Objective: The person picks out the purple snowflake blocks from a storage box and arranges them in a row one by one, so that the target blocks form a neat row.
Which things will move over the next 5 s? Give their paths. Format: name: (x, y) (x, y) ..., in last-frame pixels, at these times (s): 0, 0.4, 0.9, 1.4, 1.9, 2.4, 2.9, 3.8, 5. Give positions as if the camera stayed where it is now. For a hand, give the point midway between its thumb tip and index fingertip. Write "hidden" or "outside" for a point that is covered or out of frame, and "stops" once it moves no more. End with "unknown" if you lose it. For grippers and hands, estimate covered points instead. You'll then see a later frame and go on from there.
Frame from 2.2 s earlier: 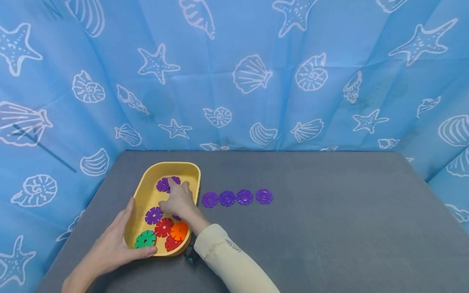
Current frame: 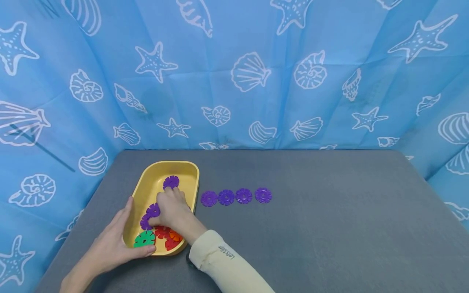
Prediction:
purple snowflake block: (154, 212) (150, 206) (162, 193) (197, 182) (248, 177) (274, 189) (280, 192) hidden (280, 192)
right hand: (158, 217) (154, 211) (166, 195) (201, 183) (252, 179) (279, 190) (285, 194) (270, 179) (157, 184)

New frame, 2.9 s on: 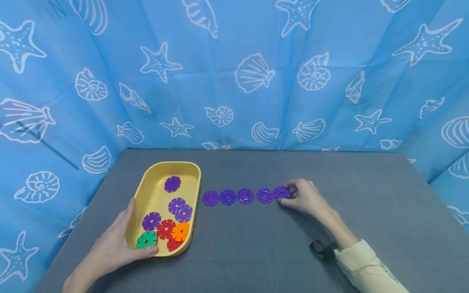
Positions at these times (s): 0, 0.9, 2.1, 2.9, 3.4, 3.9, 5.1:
purple snowflake block: (172, 184) (172, 184) (172, 184) (167, 194) (163, 201) (160, 204) (155, 199)
right hand: (287, 195) (272, 180) (159, 183) (170, 195) (168, 204) (165, 208) (160, 203)

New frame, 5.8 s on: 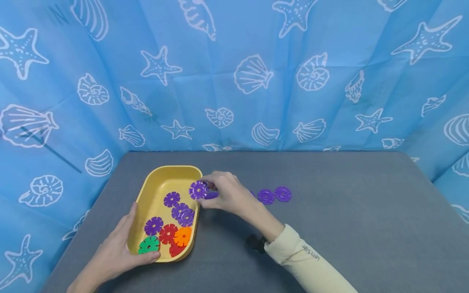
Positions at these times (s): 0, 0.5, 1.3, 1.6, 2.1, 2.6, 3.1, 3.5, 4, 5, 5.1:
purple snowflake block: (198, 190) (239, 190) (298, 191) (302, 195) stops
right hand: (203, 193) (245, 193) (304, 193) (309, 198) (306, 198) (289, 188) (246, 185) (201, 191) (166, 205) (155, 225) (155, 226)

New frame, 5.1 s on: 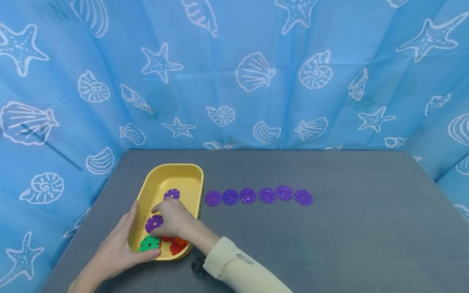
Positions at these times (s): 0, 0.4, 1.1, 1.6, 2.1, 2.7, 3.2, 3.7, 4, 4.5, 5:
purple snowflake block: (154, 225) (154, 224) (154, 223) (154, 223) (155, 223) (149, 212) (152, 208) (187, 197) (219, 190) (264, 187) (302, 190)
right hand: (156, 224) (157, 225) (157, 225) (155, 226) (156, 225) (151, 215) (154, 211) (188, 200) (221, 192) (268, 189) (307, 190)

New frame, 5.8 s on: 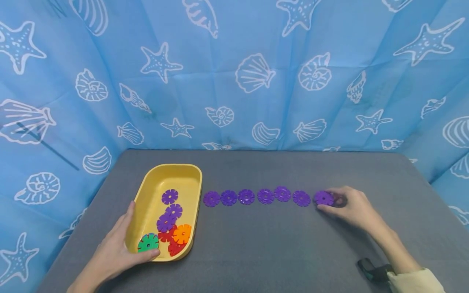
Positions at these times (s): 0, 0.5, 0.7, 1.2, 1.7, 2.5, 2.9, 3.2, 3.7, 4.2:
right hand: (327, 200) (323, 202) (323, 202) (317, 198) (294, 189) (209, 191) (166, 209) (155, 223) (165, 225) (162, 232)

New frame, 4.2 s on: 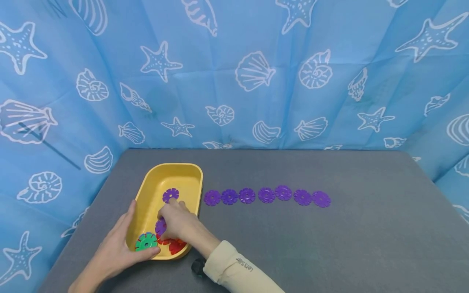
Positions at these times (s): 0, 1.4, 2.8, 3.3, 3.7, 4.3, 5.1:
purple snowflake block: (162, 227) (162, 227) (155, 221) (167, 214) (183, 210) (230, 203) (325, 194)
right hand: (163, 231) (164, 236) (158, 228) (167, 217) (184, 212) (232, 205) (327, 195)

